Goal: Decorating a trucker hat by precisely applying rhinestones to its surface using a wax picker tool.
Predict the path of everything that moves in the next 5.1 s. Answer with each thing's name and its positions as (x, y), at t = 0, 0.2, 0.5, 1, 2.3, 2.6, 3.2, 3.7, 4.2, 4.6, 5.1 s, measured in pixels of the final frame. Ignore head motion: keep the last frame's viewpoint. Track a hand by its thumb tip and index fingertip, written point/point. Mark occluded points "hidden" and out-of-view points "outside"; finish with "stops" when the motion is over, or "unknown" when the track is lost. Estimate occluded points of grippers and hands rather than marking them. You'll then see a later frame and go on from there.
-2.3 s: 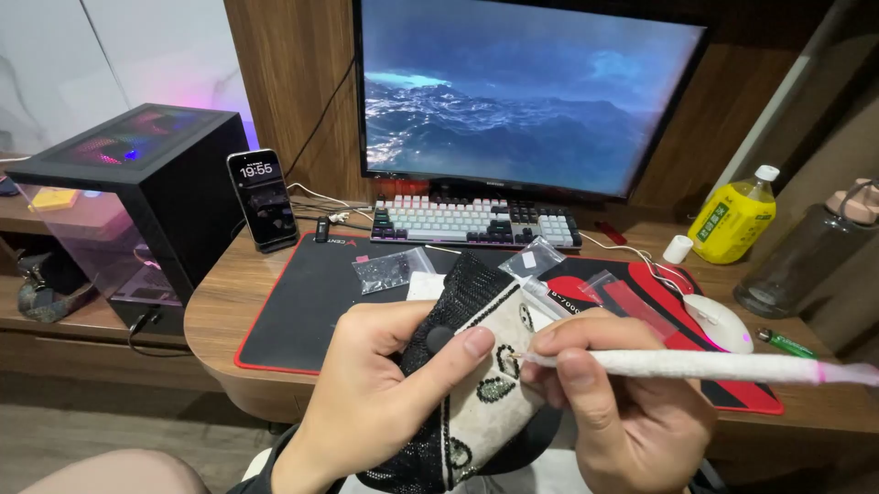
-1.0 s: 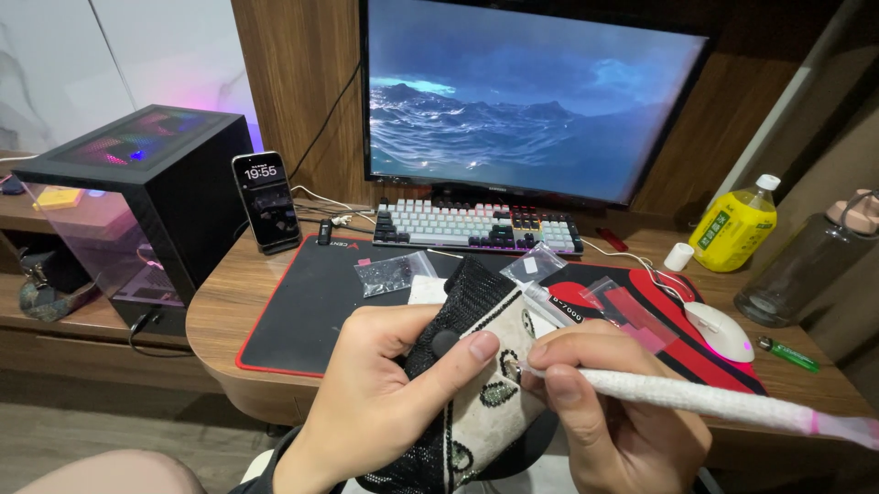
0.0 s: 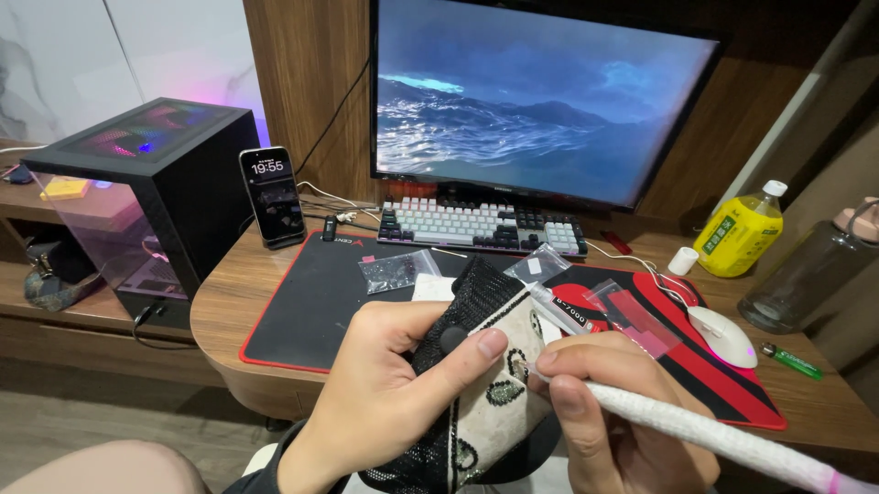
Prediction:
black and cream trucker hat: (474, 384) (473, 385) (474, 386) (475, 384) (461, 407) (462, 412) (463, 412) (292, 333) (271, 342) stops
white wax picker pen with pink end: (700, 429) (700, 432) (697, 429) (701, 411) (677, 297) (641, 301) (634, 352) (512, 276) (481, 279) stops
left hand: (498, 334)/(442, 381) (499, 334)/(440, 381) (499, 334)/(441, 381) (497, 333)/(440, 380) (481, 334)/(436, 368) (482, 345)/(433, 372) (489, 350)/(435, 375) (227, 262)/(239, 282) (200, 275)/(218, 293) (207, 271)/(223, 296) (212, 269)/(232, 290)
right hand: (568, 373)/(552, 366) (566, 375)/(550, 365) (560, 372)/(549, 366) (570, 368)/(556, 359) (587, 286)/(569, 286) (552, 280)/(546, 268) (555, 311)/(557, 281) (485, 285)/(484, 291) (460, 290)/(459, 297) stops

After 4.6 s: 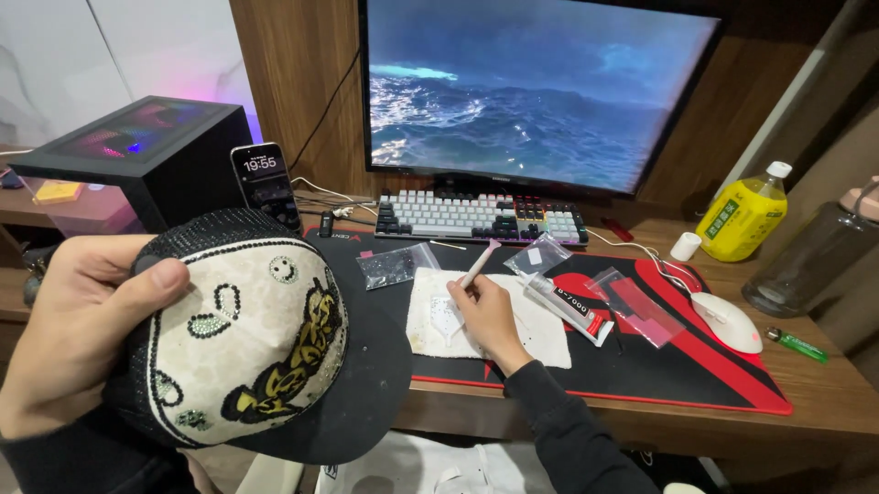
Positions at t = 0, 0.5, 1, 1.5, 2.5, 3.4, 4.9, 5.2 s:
white wax picker pen with pink end: (474, 270) (473, 271) (478, 269) (475, 270) (466, 309) (467, 301) (473, 266) (472, 266)
right hand: (452, 283)/(453, 292) (450, 284)/(450, 292) (455, 281)/(456, 290) (454, 282)/(456, 293) (449, 351)/(453, 300) (446, 342)/(454, 290) (451, 277)/(451, 288) (450, 277)/(450, 290)

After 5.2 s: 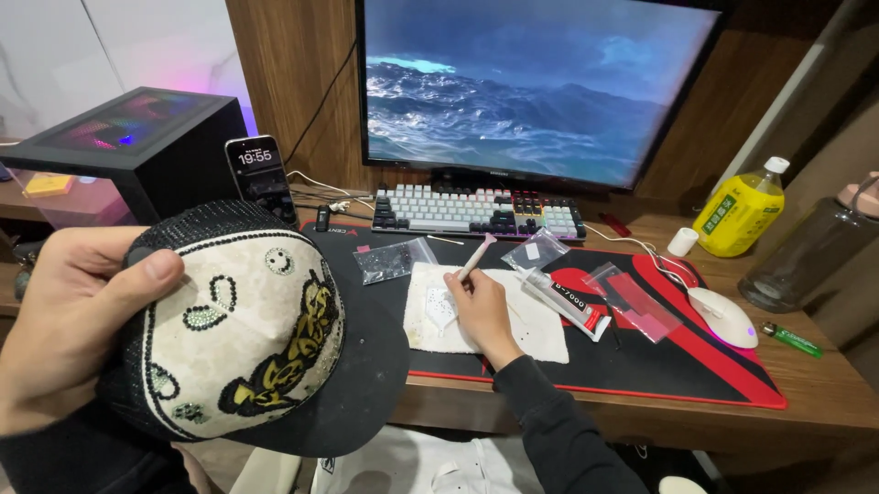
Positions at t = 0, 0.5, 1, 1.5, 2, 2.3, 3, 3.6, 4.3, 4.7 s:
black and cream trucker hat: (253, 331) (268, 336) (419, 359) (472, 374) (496, 384) (496, 385) (493, 383) (493, 382) (489, 381) (476, 377)
white wax picker pen with pink end: (471, 262) (493, 263) (581, 235) (631, 266) (739, 344) (742, 363) (733, 373) (737, 371) (729, 349) (673, 291)
left hand: (180, 260)/(198, 287) (211, 269)/(224, 291) (437, 282)/(430, 315) (474, 298)/(433, 352) (506, 337)/(439, 375) (507, 338)/(434, 374) (503, 335)/(439, 377) (504, 336)/(440, 375) (500, 329)/(439, 367) (487, 310)/(422, 347)
right hand: (449, 274)/(449, 286) (471, 262)/(467, 276) (573, 236)/(552, 258) (623, 274)/(591, 294) (610, 345)/(595, 355) (600, 357)/(591, 369) (581, 359)/(579, 370) (574, 361)/(571, 371) (593, 349)/(582, 363) (601, 305)/(584, 330)

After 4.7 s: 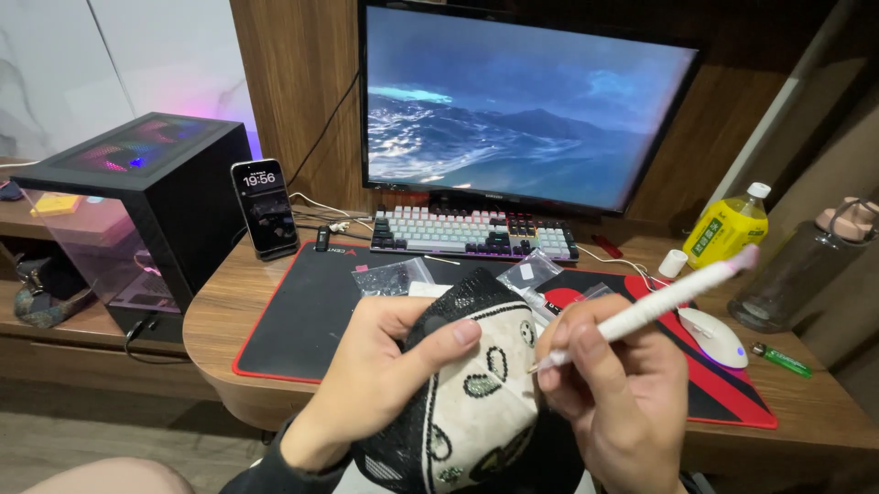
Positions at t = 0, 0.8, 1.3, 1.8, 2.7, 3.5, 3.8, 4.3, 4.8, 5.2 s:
black and cream trucker hat: (464, 391) (187, 303) (197, 302) (205, 304) (218, 309) (442, 367) (467, 369) stops
white wax picker pen with pink end: (646, 310) (472, 276) (466, 280) (474, 278) (476, 280) (623, 284) (679, 350) (681, 381) (673, 383) (670, 382)
left hand: (475, 328)/(414, 363) (76, 222)/(113, 205) (84, 224)/(119, 214) (101, 222)/(123, 211) (113, 229)/(150, 246) (449, 302)/(419, 344) (472, 322)/(426, 366) stops
right hand: (580, 323)/(566, 347) (447, 285)/(450, 296) (441, 292)/(446, 305) (450, 288)/(452, 305) (452, 290)/(454, 308) (579, 286)/(572, 310) (569, 342)/(564, 348) (548, 356)/(549, 357) (544, 357)/(545, 360) (542, 354)/(540, 358)

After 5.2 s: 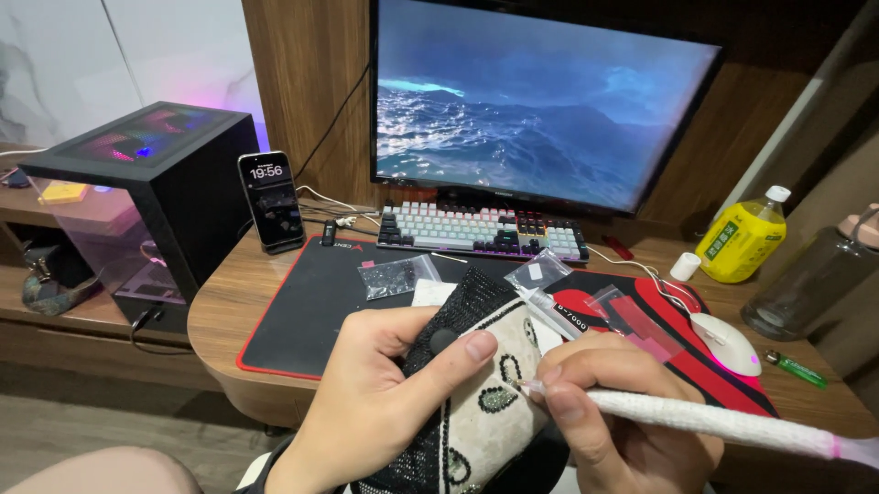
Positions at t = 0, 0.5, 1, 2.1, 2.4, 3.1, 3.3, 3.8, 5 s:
black and cream trucker hat: (475, 391) (475, 389) (473, 388) (471, 388) (473, 388) (465, 393) (347, 334) (177, 290) (266, 294)
white wax picker pen with pink end: (700, 420) (703, 413) (700, 401) (696, 383) (690, 391) (709, 349) (646, 277) (486, 287) (470, 291)
left hand: (487, 339)/(430, 387) (486, 336)/(435, 383) (483, 333)/(421, 378) (483, 330)/(420, 375) (486, 331)/(422, 377) (466, 319)/(452, 355) (304, 252)/(276, 304) (81, 200)/(131, 217) (202, 199)/(197, 259)
right hand: (558, 382)/(554, 383) (555, 375)/(555, 381) (559, 370)/(556, 379) (565, 361)/(556, 376) (552, 369)/(547, 376) (610, 345)/(592, 354) (577, 266)/(567, 284) (455, 298)/(463, 300) (442, 301)/(447, 312)

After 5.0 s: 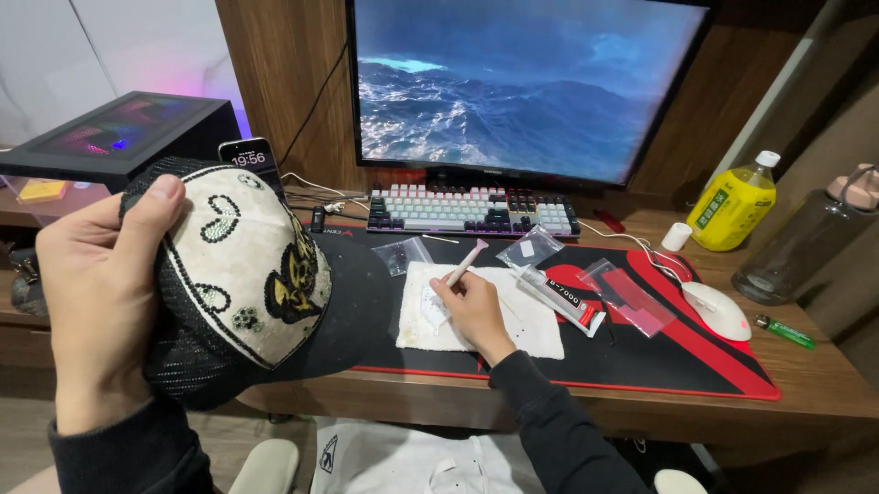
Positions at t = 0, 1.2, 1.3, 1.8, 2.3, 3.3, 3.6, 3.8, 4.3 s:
black and cream trucker hat: (247, 279) (469, 374) stops
white wax picker pen with pink end: (460, 269) (631, 277) (661, 300) (718, 354) (714, 375) (713, 366) (711, 366) stops
left hand: (173, 184)/(173, 245) (475, 307)/(426, 354) (480, 313)/(418, 360) (490, 325)/(428, 374) (491, 324)/(431, 374) (489, 322)/(433, 372) stops
right hand: (433, 281)/(438, 291) (580, 284)/(563, 312) (580, 309)/(556, 337) (574, 337)/(564, 357) (565, 350)/(563, 361) (572, 339)/(562, 359) (563, 343)/(558, 354) (555, 345)/(554, 354) (552, 348)/(552, 355)

